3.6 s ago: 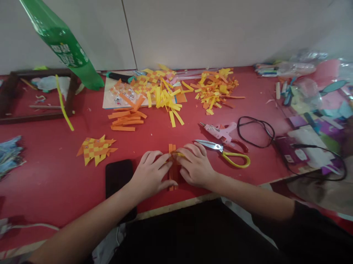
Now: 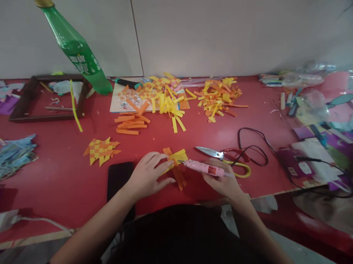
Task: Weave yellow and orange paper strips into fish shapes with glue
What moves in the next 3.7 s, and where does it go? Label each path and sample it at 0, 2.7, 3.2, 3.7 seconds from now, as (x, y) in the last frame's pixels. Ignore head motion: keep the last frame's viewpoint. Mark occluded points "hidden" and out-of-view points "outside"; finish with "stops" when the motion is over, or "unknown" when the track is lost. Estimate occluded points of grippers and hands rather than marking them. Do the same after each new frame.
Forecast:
pink hot glue gun: (206, 169) hidden (197, 162) (197, 162)

